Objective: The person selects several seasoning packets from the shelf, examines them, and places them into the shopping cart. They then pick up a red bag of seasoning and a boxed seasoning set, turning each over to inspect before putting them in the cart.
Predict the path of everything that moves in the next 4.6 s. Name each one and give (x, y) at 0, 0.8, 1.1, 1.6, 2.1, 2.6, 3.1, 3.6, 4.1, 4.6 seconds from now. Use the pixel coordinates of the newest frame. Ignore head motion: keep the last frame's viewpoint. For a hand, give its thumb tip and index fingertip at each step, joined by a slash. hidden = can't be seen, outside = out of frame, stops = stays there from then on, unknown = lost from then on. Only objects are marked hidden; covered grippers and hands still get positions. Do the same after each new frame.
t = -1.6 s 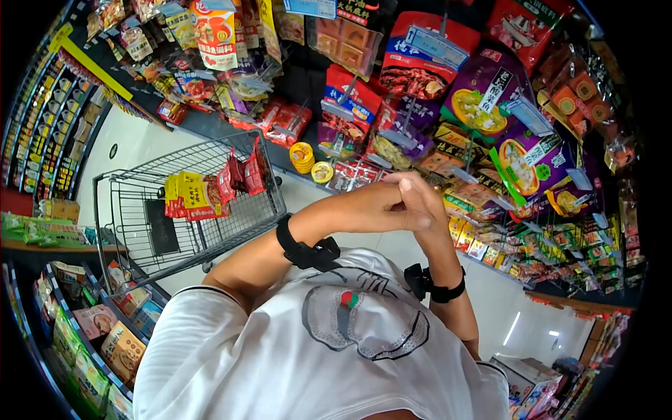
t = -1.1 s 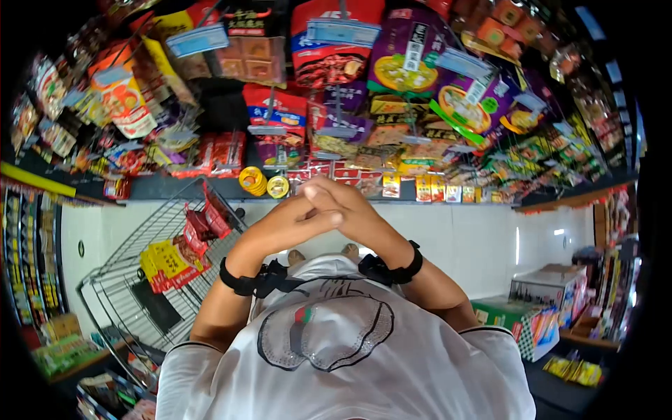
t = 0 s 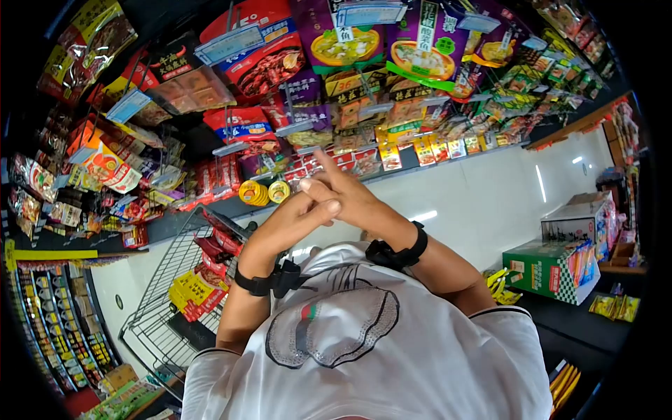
yellow seasoning packet: (134, 128) (134, 128) (134, 128) (134, 128) (134, 128) (134, 128) (129, 125) (133, 109) stops
left hand: (337, 203)/(342, 193) (340, 196)/(343, 203) (329, 202)/(336, 205) (299, 210)/(311, 212) (272, 215)/(289, 214) (239, 197)/(246, 175) (152, 167)/(140, 158) (143, 125)/(121, 121) (141, 126)/(116, 122) (130, 119)/(106, 117)
right hand: (304, 184)/(317, 155) (306, 181)/(317, 161) (297, 184)/(299, 170) (273, 193)/(274, 183) (249, 199)/(255, 188) (253, 205)/(255, 185) (252, 218)/(253, 197) (257, 223)/(260, 202) (261, 226)/(265, 204) (261, 227)/(264, 206)

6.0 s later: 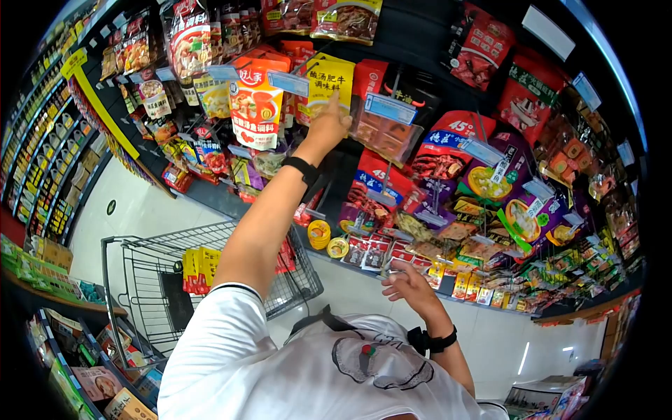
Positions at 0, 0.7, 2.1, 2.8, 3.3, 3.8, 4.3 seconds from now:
left hand: (348, 118)/(335, 92) (357, 118)/(348, 94) (469, 232)/(452, 206) (495, 261)/(477, 238) (499, 265)/(481, 245) (499, 268)/(478, 245) (479, 278)/(465, 263)
right hand: (394, 279)/(393, 266) (397, 278)/(393, 267) (487, 294)/(476, 287) (555, 296)/(563, 287) (556, 296)/(557, 290) (561, 284)/(559, 277) (562, 283)/(559, 272)

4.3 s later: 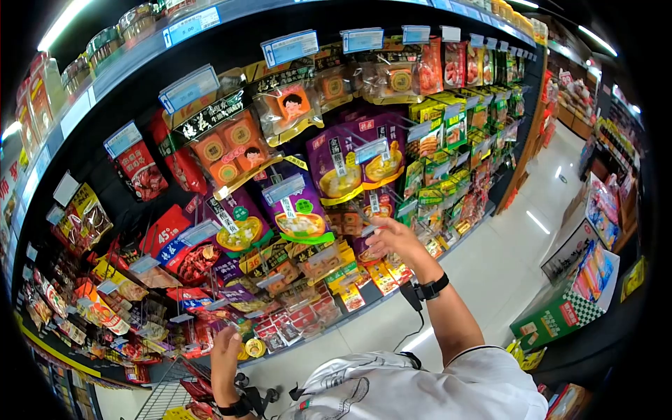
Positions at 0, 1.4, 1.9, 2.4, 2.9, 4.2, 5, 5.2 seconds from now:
left hand: (236, 335)/(232, 327) (242, 348)/(240, 338) (234, 359)/(231, 350) (232, 360)/(231, 353) (211, 348)/(211, 340) (174, 339)/(175, 330) (166, 344)/(172, 341) (166, 342)/(173, 338)
right hand: (379, 232)/(373, 223) (362, 253)/(357, 245) (328, 263)/(323, 260) (309, 275)/(305, 272) (266, 243)/(261, 239) (227, 285)/(232, 273) (221, 320)/(220, 313) (215, 320)/(217, 316)

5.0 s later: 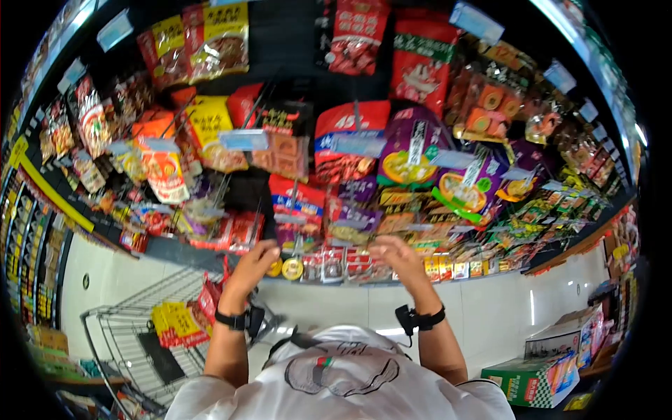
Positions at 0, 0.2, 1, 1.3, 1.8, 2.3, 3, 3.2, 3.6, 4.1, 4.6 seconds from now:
wire shopping cart: (168, 336) (168, 336) (176, 332) (183, 335) (195, 340) (209, 338) (226, 341) (237, 339) (255, 332) (290, 324) (279, 330)
left hand: (276, 250)/(277, 247) (281, 248)/(283, 244) (285, 329)/(266, 323) (287, 320)/(272, 321) (300, 328)/(292, 329) (323, 323)/(310, 326) (351, 318)/(341, 321) (358, 316)/(349, 320) (368, 313)/(358, 316) (390, 306)/(381, 310) (381, 309)/(374, 311)
right hand: (384, 250)/(377, 240) (381, 249)/(374, 242) (424, 252)/(413, 247) (450, 259)/(441, 255) (455, 271)/(446, 268) (472, 264)/(461, 262) (513, 232)/(501, 227) (524, 230)/(513, 224) (536, 224)/(525, 218) (537, 223)/(528, 217) (544, 220)/(539, 206)

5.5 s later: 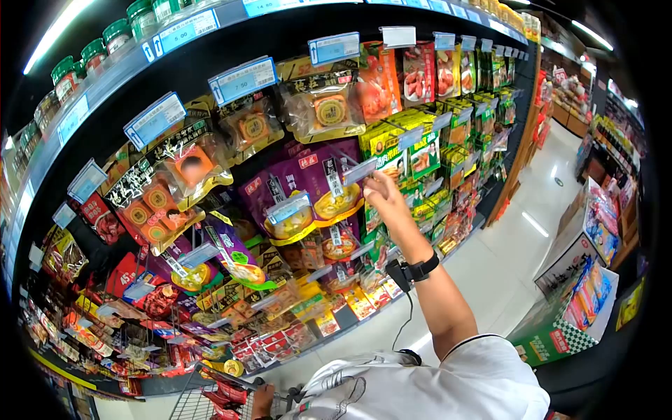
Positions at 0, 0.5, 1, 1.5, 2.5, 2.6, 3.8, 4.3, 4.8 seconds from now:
wire shopping cart: (220, 402) outside stops
gold-and-black packs of orange hot pot cubes: (149, 207) (149, 207) (149, 207) (151, 202) (152, 203) (154, 202) (151, 207) (142, 217) (136, 230)
left hand: (270, 385)/(271, 389) (246, 362)/(246, 358) (106, 238)/(105, 227) (116, 202)/(120, 201) (122, 213)/(134, 207) (123, 211)/(135, 205) (119, 218)/(131, 214) (109, 217)/(125, 213) (101, 224)/(117, 219)
right hand: (368, 189)/(375, 172) (371, 171)/(375, 143) (284, 218)/(272, 185) (168, 234)/(164, 202) (155, 220)/(168, 190) (156, 218)/(169, 189) (148, 212)/(185, 186) (138, 215)/(173, 192) (133, 224)/(152, 215)

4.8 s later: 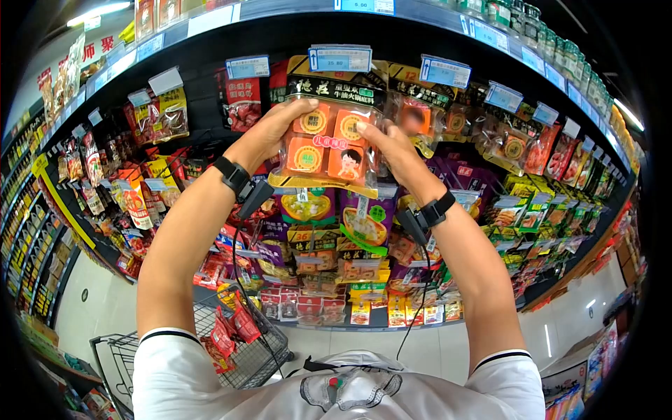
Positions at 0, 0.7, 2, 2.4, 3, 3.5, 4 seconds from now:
gold-and-black packs of orange hot pot cubes: (329, 132) (328, 138) (331, 192) (331, 237) (317, 303) (280, 354) (178, 353)
left hand: (316, 101)/(324, 110) (309, 105)/(321, 117) (312, 170)/(320, 165) (314, 226)/(309, 210) (273, 263)/(265, 252) (250, 341)/(244, 345) (166, 350)/(165, 350)
right hand: (362, 126)/(364, 131) (369, 132)/(367, 129) (373, 196)/(370, 172) (362, 247)/(360, 207) (344, 292)/(331, 270) (294, 342)/(279, 325) (273, 310)/(270, 297)

